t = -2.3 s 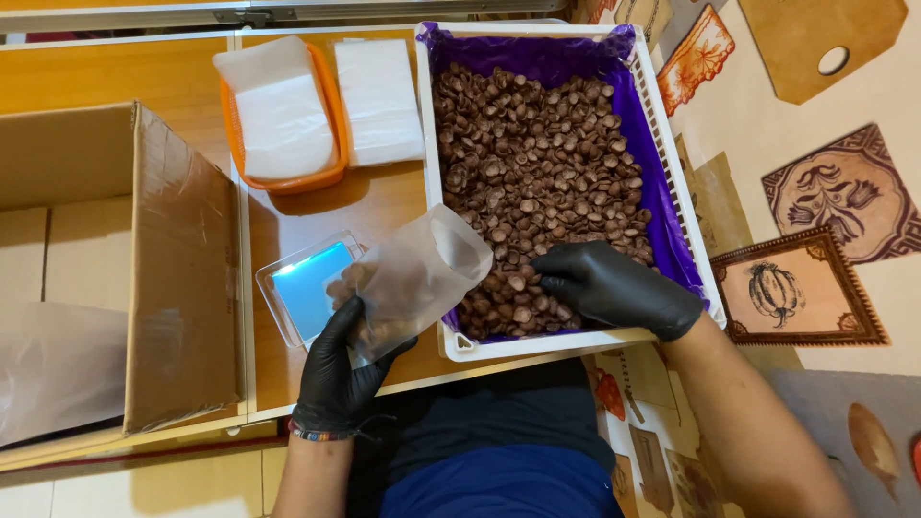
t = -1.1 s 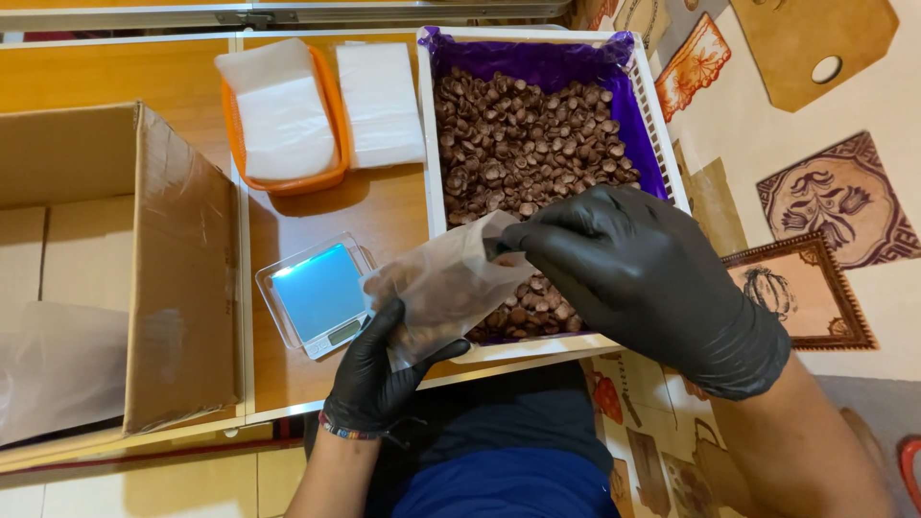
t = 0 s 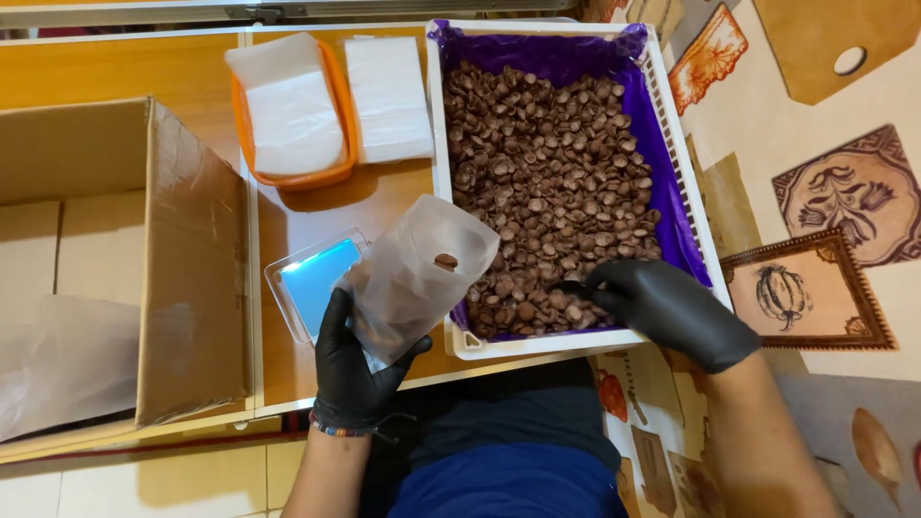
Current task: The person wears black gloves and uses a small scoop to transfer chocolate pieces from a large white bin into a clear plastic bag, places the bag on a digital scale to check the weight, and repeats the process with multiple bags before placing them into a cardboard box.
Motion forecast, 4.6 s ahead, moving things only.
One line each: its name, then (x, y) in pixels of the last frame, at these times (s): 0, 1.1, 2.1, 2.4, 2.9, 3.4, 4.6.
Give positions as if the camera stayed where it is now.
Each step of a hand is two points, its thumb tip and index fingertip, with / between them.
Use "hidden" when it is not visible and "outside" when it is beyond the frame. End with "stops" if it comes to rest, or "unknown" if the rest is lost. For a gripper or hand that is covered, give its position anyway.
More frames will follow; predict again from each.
clear plastic bag of chocolate pieces: (417, 279) (418, 282) (442, 278) (452, 275) (432, 278) stops
small black scoop: (573, 289) hidden (586, 225) (521, 224) (540, 237) (515, 274) (532, 264)
left hand: (337, 285)/(376, 269) (342, 286)/(377, 274) (373, 283)/(397, 262) (387, 278)/(416, 253) (365, 278)/(395, 271) (360, 280)/(392, 269) (356, 270)/(385, 265)
right hand: (589, 295)/(579, 284) (542, 302)/(525, 296) (607, 240)/(581, 206) (547, 212)/(532, 217) (561, 250)/(555, 236) (528, 291)/(516, 282) (545, 275)/(524, 268)

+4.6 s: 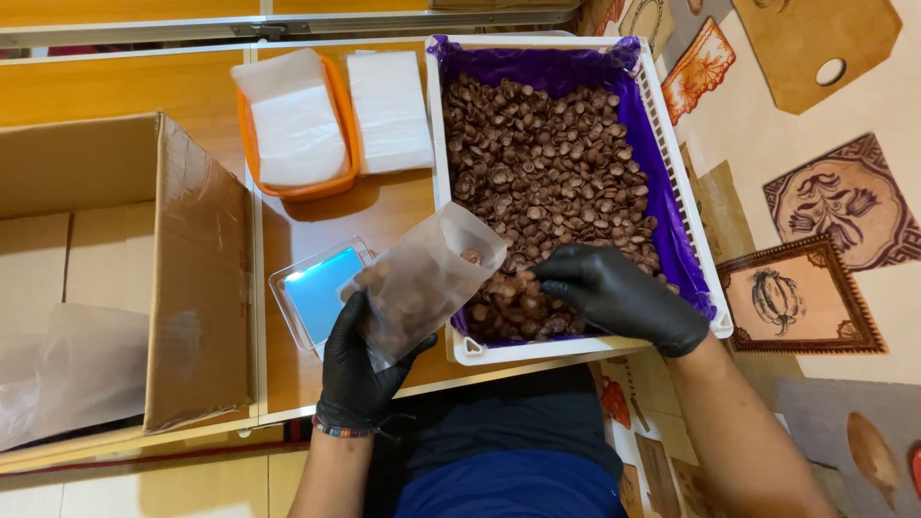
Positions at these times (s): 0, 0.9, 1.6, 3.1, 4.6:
clear plastic bag of chocolate pieces: (426, 283) (447, 275) (440, 275) (400, 292) (340, 327)
small black scoop: (530, 272) (503, 220) (540, 294) hidden (552, 286)
left hand: (358, 279)/(386, 274) (385, 279)/(410, 257) (371, 274)/(410, 268) (418, 339)/(402, 312) (328, 356)/(367, 334)
right hand: (543, 283)/(522, 276) (535, 221)/(508, 214) (552, 294)/(550, 264) (354, 246)/(363, 232) (364, 276)/(340, 268)

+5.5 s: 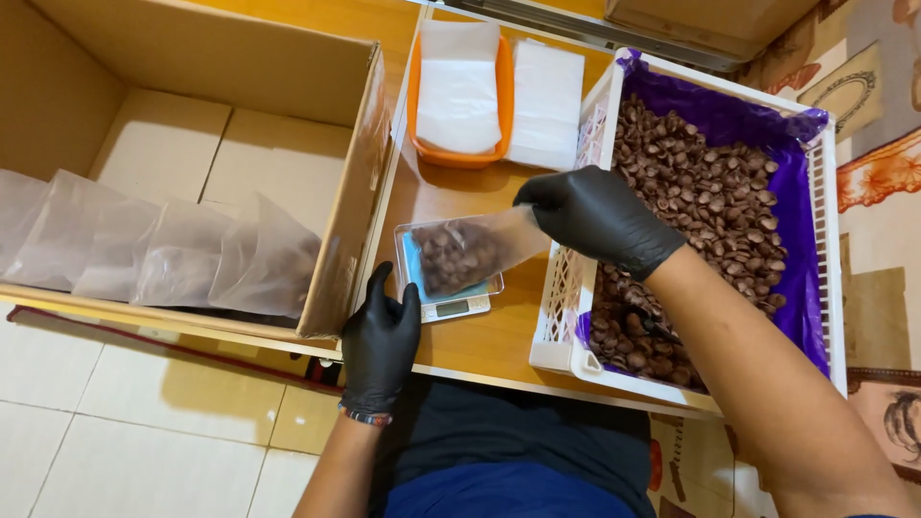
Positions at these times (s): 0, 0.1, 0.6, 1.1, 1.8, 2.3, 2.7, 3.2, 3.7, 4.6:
clear plastic bag of chocolate pieces: (472, 250) (467, 251) (472, 256) (472, 256) (465, 256) (543, 303) (536, 358) (525, 376) (533, 389) (514, 415)
left hand: (413, 290)/(393, 270) (414, 291)/(394, 269) (395, 302)/(388, 278) (421, 331)/(427, 322) (429, 340)/(427, 313) (429, 338)/(424, 313) (535, 425)/(483, 326) (506, 425)/(506, 355) (492, 428)/(504, 379) (470, 449)/(484, 442)
right hand: (530, 209)/(516, 199) (531, 216)/(511, 207) (552, 224)/(522, 197) (570, 277)/(557, 245) (511, 245)/(513, 248) (598, 293)/(595, 292) (552, 356)/(560, 362) (589, 432)/(578, 417) (554, 438)/(555, 422) (552, 452)/(555, 434)

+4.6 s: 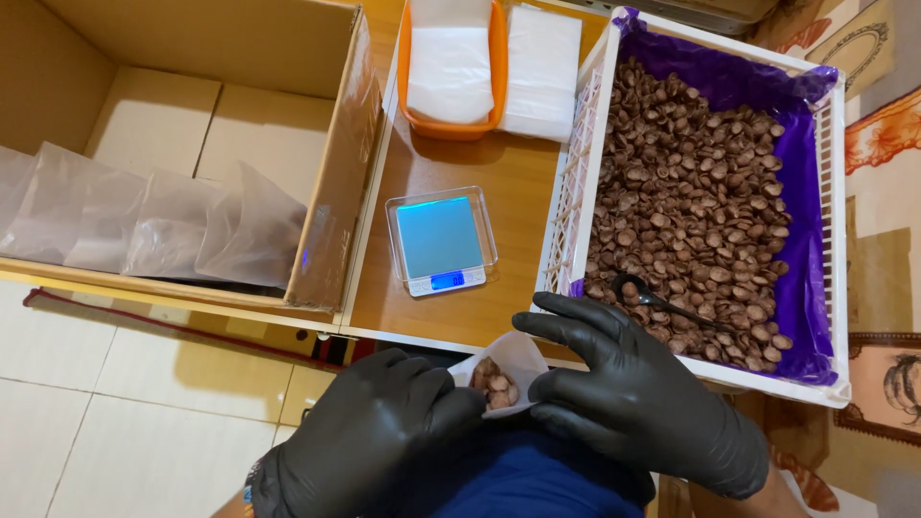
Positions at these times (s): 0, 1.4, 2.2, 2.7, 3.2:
clear plastic bag of chocolate pieces: (498, 378) (452, 201) (472, 218) (464, 225) (460, 226)
left hand: (454, 412)/(466, 404) (415, 295)/(395, 259) (451, 281)/(442, 230) (439, 279)/(432, 234) (436, 296)/(406, 249)
right hand: (535, 414)/(539, 397) (474, 207)/(473, 198) (540, 245)/(537, 209) (519, 209)/(529, 211) (536, 215)/(546, 189)

